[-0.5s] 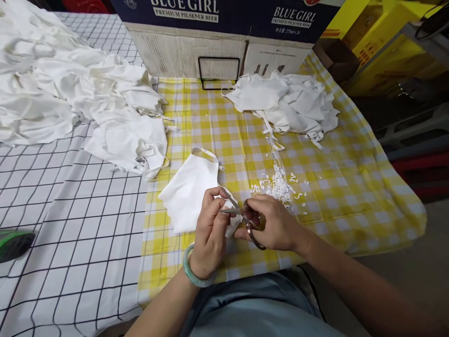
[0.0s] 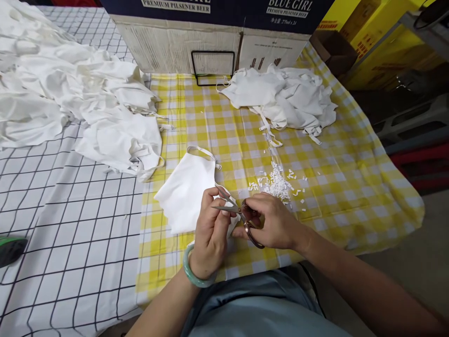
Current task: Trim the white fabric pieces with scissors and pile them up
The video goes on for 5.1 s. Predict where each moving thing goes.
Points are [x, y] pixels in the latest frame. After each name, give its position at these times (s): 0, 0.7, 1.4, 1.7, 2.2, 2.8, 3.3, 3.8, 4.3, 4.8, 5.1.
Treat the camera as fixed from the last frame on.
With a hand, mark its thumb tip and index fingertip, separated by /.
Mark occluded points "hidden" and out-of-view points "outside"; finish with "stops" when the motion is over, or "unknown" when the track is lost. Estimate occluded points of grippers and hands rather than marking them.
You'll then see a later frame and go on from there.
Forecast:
metal scissors: [242, 213] [271, 209] [198, 172] outside [151, 144] [226, 244] [235, 220] [219, 168] [232, 208] [233, 218] [235, 217]
white fabric piece with straps: [189, 192] [204, 195] [195, 191] [272, 23] hidden hidden hidden hidden hidden hidden hidden
white fabric piece with straps: [119, 145] [119, 145] [119, 145] [119, 145] [120, 145] [168, 192] [167, 194] [179, 195] [180, 200] stops
left hand: [225, 207]/[237, 215] [254, 200]/[259, 217] [182, 197]/[189, 184] [251, 53]/[253, 12] [159, 177]/[160, 172] [176, 205]/[186, 214] [161, 211]/[187, 220] [191, 237]/[207, 236] [192, 209]/[208, 221] [208, 211]/[219, 230] [210, 211]/[222, 231]
right hand: [236, 229]/[255, 224] [262, 217]/[278, 224] [204, 175]/[204, 171] [314, 8]/outside [155, 154]/[164, 145] [206, 263]/[220, 253] [205, 233]/[216, 227] [198, 191]/[211, 180] [210, 233]/[219, 220] [226, 240]/[244, 227] [227, 240]/[245, 227]

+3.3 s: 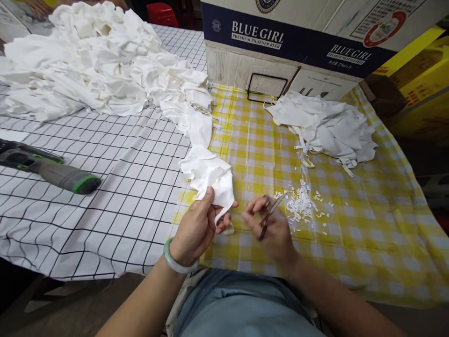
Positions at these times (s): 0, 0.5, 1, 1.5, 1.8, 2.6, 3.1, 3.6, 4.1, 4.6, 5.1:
metal scissors: [269, 213] [267, 166] [265, 204] [262, 214] [263, 214] [266, 215] [296, 219] [257, 182] [252, 158] [240, 166] [234, 151]
white fabric piece with straps: [210, 178] [221, 181] [220, 186] [219, 188] [218, 187] [218, 189] [230, 193] [231, 213] [236, 204] [230, 204] [234, 202]
left hand: [218, 185]/[231, 200] [237, 211]/[246, 217] [240, 191]/[249, 205] [249, 198]/[254, 216] [249, 199]/[256, 218] [256, 202]/[261, 218] [290, 203]/[288, 220] [211, 185]/[216, 179] [191, 197]/[191, 204] [209, 195]/[213, 195] [216, 195]/[224, 203]
right hand: [240, 217]/[251, 214] [246, 180]/[256, 175] [245, 216]/[250, 211] [253, 229]/[271, 224] [253, 230]/[271, 224] [258, 226]/[276, 228] [286, 222]/[298, 235] [247, 196]/[256, 190] [243, 171]/[247, 166] [224, 183]/[230, 178] [225, 172]/[231, 170]

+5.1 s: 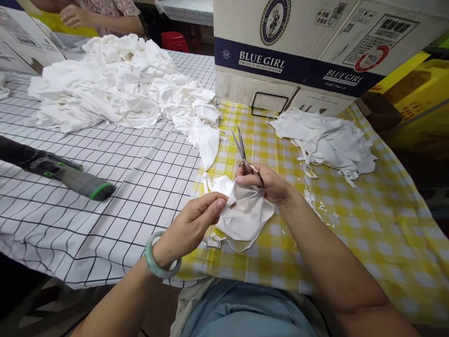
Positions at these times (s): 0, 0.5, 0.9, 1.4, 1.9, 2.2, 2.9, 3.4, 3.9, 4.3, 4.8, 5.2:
metal scissors: [244, 162] [250, 171] [244, 170] [237, 188] [266, 221] [266, 224] [271, 225] [330, 219] [272, 180] [347, 123] [254, 166] [249, 188]
white fabric piece with straps: [242, 211] [248, 212] [239, 213] [241, 220] [241, 209] [243, 208] [241, 205] [255, 207] [259, 183] hidden hidden hidden
white fabric piece with straps: [204, 139] [204, 139] [204, 139] [204, 139] [204, 139] [204, 139] [204, 139] [204, 139] [204, 139] [204, 139] [237, 180] [235, 174]
left hand: [229, 202]/[236, 210] [228, 201]/[237, 214] [220, 195]/[227, 201] [227, 191]/[238, 203] [252, 208]/[258, 221] [254, 213]/[262, 221] [262, 213]/[269, 222] [287, 203]/[285, 220] [253, 181]/[260, 177] [246, 144]/[243, 134] [229, 205]/[236, 197] [223, 205]/[224, 206]
right hand: [236, 181]/[241, 179] [238, 194]/[239, 190] [230, 188]/[233, 186] [229, 201]/[231, 199] [255, 240]/[274, 235] [255, 242]/[275, 238] [261, 237]/[278, 240] [310, 217]/[315, 224] [268, 183]/[272, 178] [326, 127]/[337, 129] [248, 175]/[255, 172] [240, 200]/[243, 188]

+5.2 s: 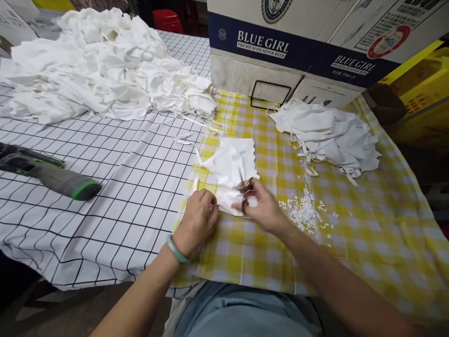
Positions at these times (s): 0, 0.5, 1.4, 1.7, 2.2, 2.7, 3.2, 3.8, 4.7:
metal scissors: [245, 188] [261, 185] [234, 198] [240, 197] [249, 206] [258, 226] [258, 226] [263, 225] [244, 193]
white fabric piece with straps: [232, 171] [234, 171] [232, 171] [231, 172] [232, 171] [237, 180] [237, 179] [238, 177] [242, 187]
left hand: [217, 206]/[219, 207] [231, 222]/[237, 219] [218, 218]/[227, 226] [219, 216]/[224, 224] [236, 209]/[244, 218] [244, 212]/[252, 227] [248, 217]/[254, 234] [256, 215]/[265, 226] [224, 189]/[223, 189]
right hand: [236, 201]/[239, 188] [241, 195]/[249, 186] [223, 214]/[225, 204] [229, 208]/[232, 202] [230, 217]/[238, 209] [247, 248]/[265, 239] [248, 248]/[266, 239] [254, 241]/[275, 241] [237, 200]/[243, 190]

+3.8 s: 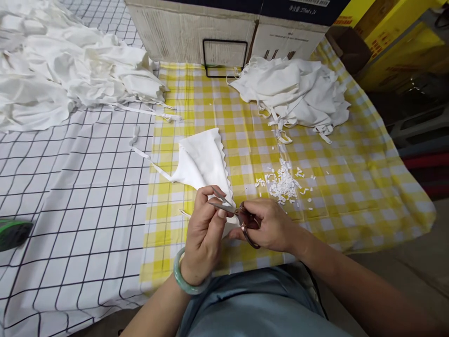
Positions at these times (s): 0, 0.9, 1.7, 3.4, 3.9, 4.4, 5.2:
metal scissors: [239, 213] [212, 184] [216, 164] [235, 210] [247, 225] [227, 208] [191, 179]
white fabric piece with straps: [203, 167] [214, 175] [195, 196] [191, 200] [216, 211] hidden hidden
left hand: [223, 208]/[236, 217] [189, 184]/[188, 185] [183, 212]/[201, 215] [218, 204]/[228, 216] [209, 220]/[208, 207] [237, 77]/[228, 55] [179, 212]/[181, 208]
right hand: [231, 233]/[253, 226] [207, 193]/[210, 181] [189, 181]/[209, 176] [225, 228]/[248, 224] [245, 235]/[248, 215] unknown

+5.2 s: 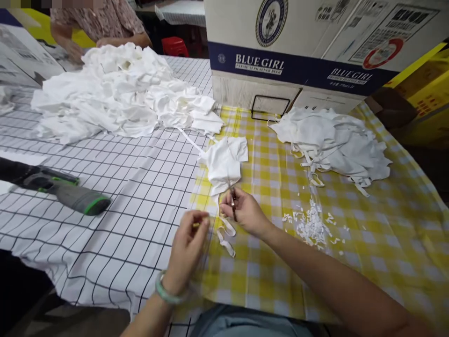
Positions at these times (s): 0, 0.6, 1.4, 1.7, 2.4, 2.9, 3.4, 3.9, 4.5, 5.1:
metal scissors: [232, 199] [234, 180] [257, 226] [264, 246] [263, 246] [287, 252] [254, 203] [259, 107] [277, 73] [246, 202]
white fabric piece with straps: [224, 162] [220, 170] [207, 224] [213, 224] [219, 224] [232, 225] [235, 232] [205, 164] [222, 152] [208, 208]
left hand: [218, 224]/[218, 221] [214, 209]/[211, 205] [222, 224]/[232, 236] [244, 235]/[251, 250] [250, 241]/[261, 251] [279, 241]/[286, 254] [215, 217]/[207, 249] [197, 256]/[192, 264] [214, 186]/[214, 179] [176, 184]/[179, 184]
right hand: [219, 205]/[229, 201] [223, 190]/[226, 187] [236, 243]/[249, 235] [251, 268]/[271, 260] [253, 266]/[275, 264] [274, 262]/[295, 274] [242, 212]/[250, 199] [235, 121]/[247, 118] [242, 91]/[245, 101] [225, 214]/[237, 204]

